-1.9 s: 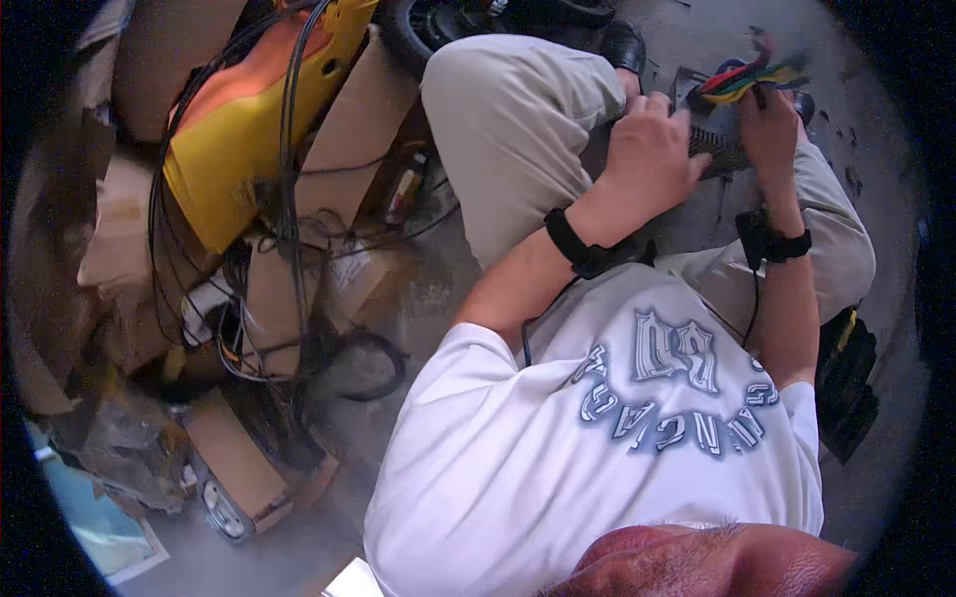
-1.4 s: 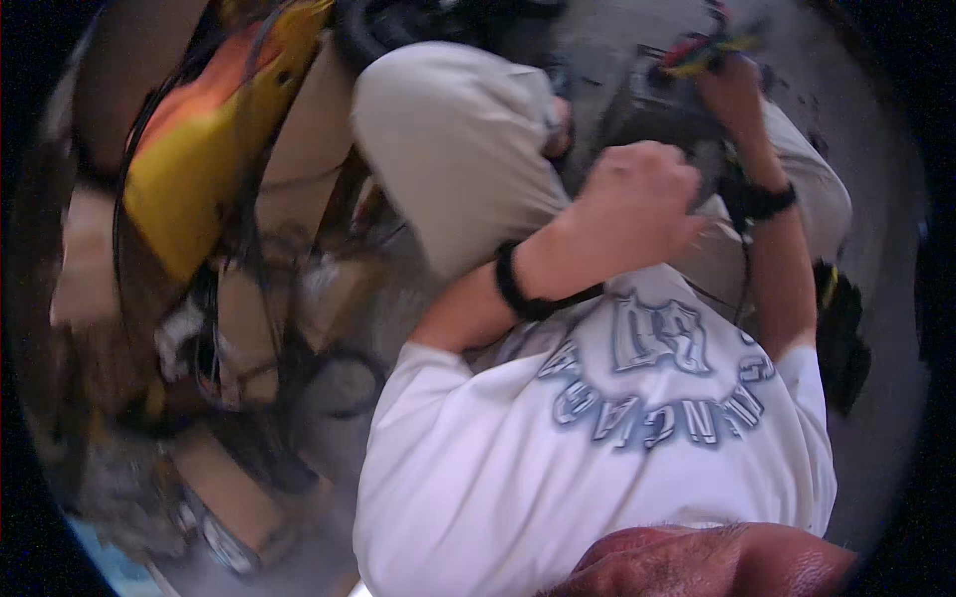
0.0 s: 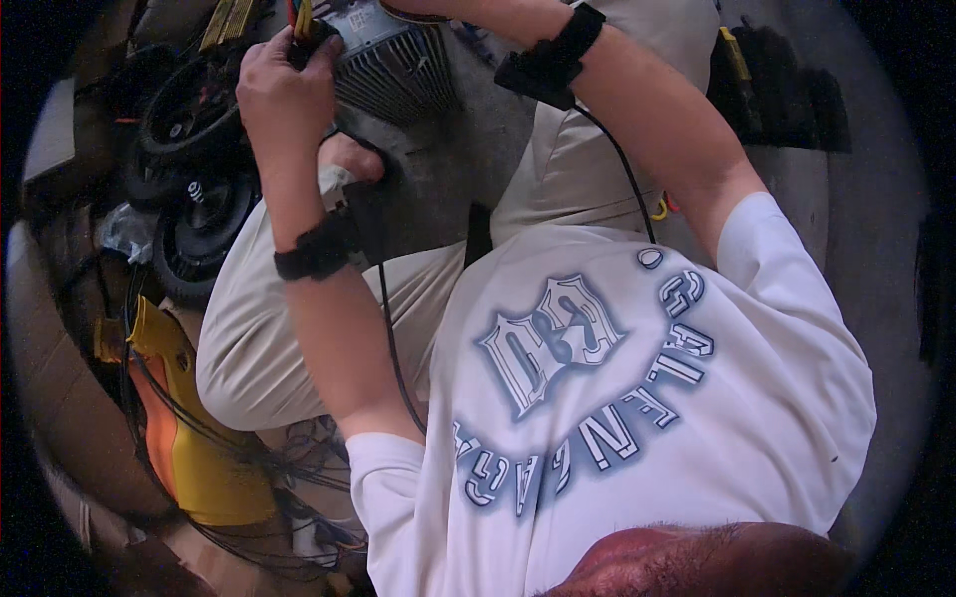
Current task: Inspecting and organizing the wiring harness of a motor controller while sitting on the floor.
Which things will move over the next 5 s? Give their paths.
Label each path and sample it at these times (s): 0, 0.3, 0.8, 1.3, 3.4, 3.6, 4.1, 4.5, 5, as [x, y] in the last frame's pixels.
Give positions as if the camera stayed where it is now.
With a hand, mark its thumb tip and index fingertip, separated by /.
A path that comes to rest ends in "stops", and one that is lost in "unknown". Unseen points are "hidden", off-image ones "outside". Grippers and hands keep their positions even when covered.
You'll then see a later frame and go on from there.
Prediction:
finned silver motor controller with colored wires: [381, 63] [356, 66] [364, 80] [381, 89] [328, 85] [329, 92] [343, 94] [348, 82] [357, 74]
left hand: [334, 44]/[302, 36] [300, 52]/[278, 43] [300, 77]/[274, 74] [286, 81]/[258, 89] [256, 57]/[227, 76] [254, 50]/[228, 66] [256, 58]/[242, 68] [265, 28]/[254, 42] [275, 28]/[248, 46]
right hand: outside outside outside [663, 198]/[668, 198] [638, 244]/[650, 240] [644, 257]/[653, 252] [643, 253]/[653, 255] [656, 242]/[666, 243] [663, 226]/[674, 226]

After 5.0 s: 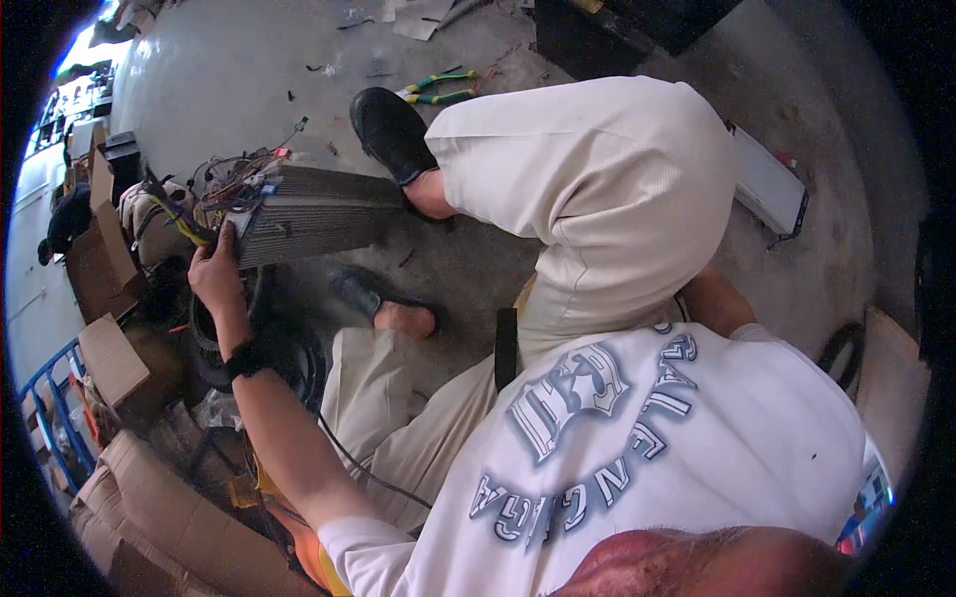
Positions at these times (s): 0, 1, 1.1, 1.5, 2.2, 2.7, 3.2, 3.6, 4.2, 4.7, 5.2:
finned silver motor controller with colored wires: [306, 213] [300, 213] [301, 215] [292, 217] [284, 228] [290, 232] [292, 239] [285, 237] [283, 238] [277, 237] [269, 234]
green and yellow pliers: [433, 90] [433, 90] [433, 90] [433, 90] [433, 90] [433, 90] [415, 81] [419, 83] [336, 111] stops
left hand: [227, 221]/[220, 240] [232, 227]/[222, 242] [229, 226]/[223, 234] [235, 231]/[226, 238] [251, 250]/[239, 247] [253, 270]/[239, 259] [266, 273]/[247, 246] [267, 268]/[247, 241] [266, 266]/[245, 236] [257, 259]/[245, 240] [258, 255]/[244, 244]
right hand: [641, 162]/[651, 154] [634, 164]/[643, 153] [629, 162]/[638, 148] [468, 51]/[469, 28] [417, 14]/outside [402, 62]/[403, 60] [444, 83]/[427, 66] [442, 89]/[442, 80] [248, 132]/[256, 129] [277, 225]/[235, 165] [266, 214]/[236, 174]

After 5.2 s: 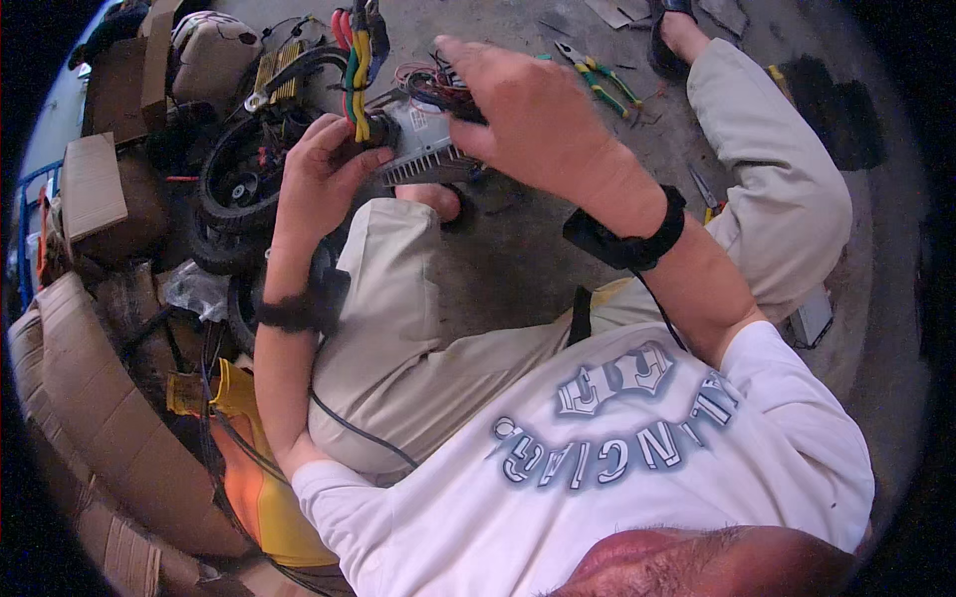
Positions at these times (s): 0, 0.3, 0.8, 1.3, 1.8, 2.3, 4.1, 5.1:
finned silver motor controller with colored wires: [426, 142] [440, 136] [439, 135] [444, 139] [444, 140] [448, 142] [531, 158] [531, 158]
left hand: [382, 155]/[369, 132] [384, 151]/[374, 128] [378, 148]/[369, 116] [387, 161]/[373, 135] [398, 160]/[380, 124] [384, 152]/[374, 113] [163, 531]/[94, 337] unknown
right hand: [450, 118]/[444, 48] [467, 93]/[457, 49] [467, 96]/[462, 71] [488, 109]/[472, 75] [476, 117]/[478, 76] [541, 106]/[533, 32] [738, 330]/[740, 337] [746, 340]/[747, 347]

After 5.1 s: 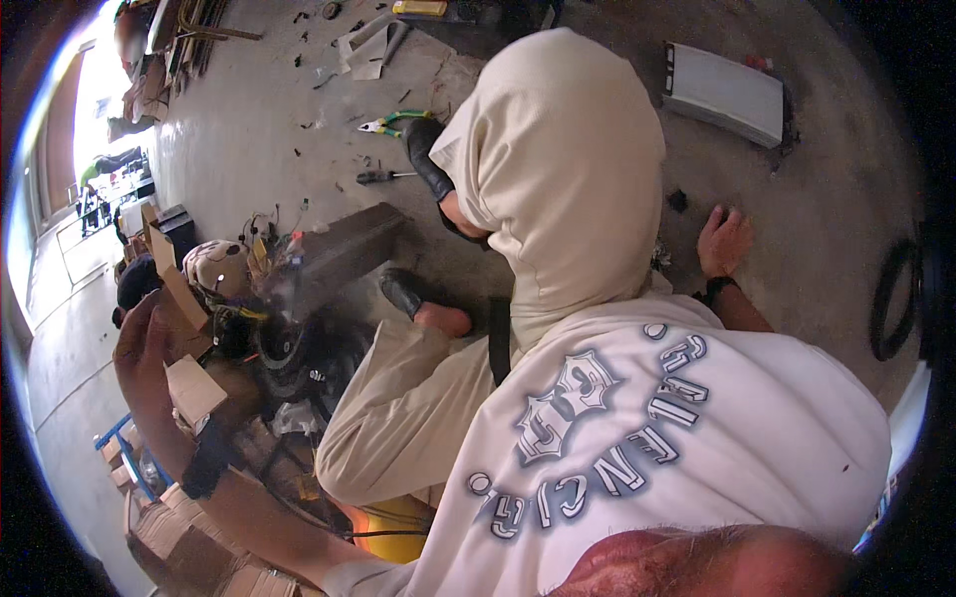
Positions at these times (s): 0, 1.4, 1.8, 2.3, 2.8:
left hand: [154, 317]/[153, 299] [120, 259]/[126, 249] [175, 254]/[182, 245] [201, 265]/[209, 261] [228, 298]/[239, 294]
right hand: [715, 204]/[729, 209] [753, 221]/[767, 229] [727, 101]/[741, 104] [233, 138]/[259, 81] [275, 167]/[222, 163]

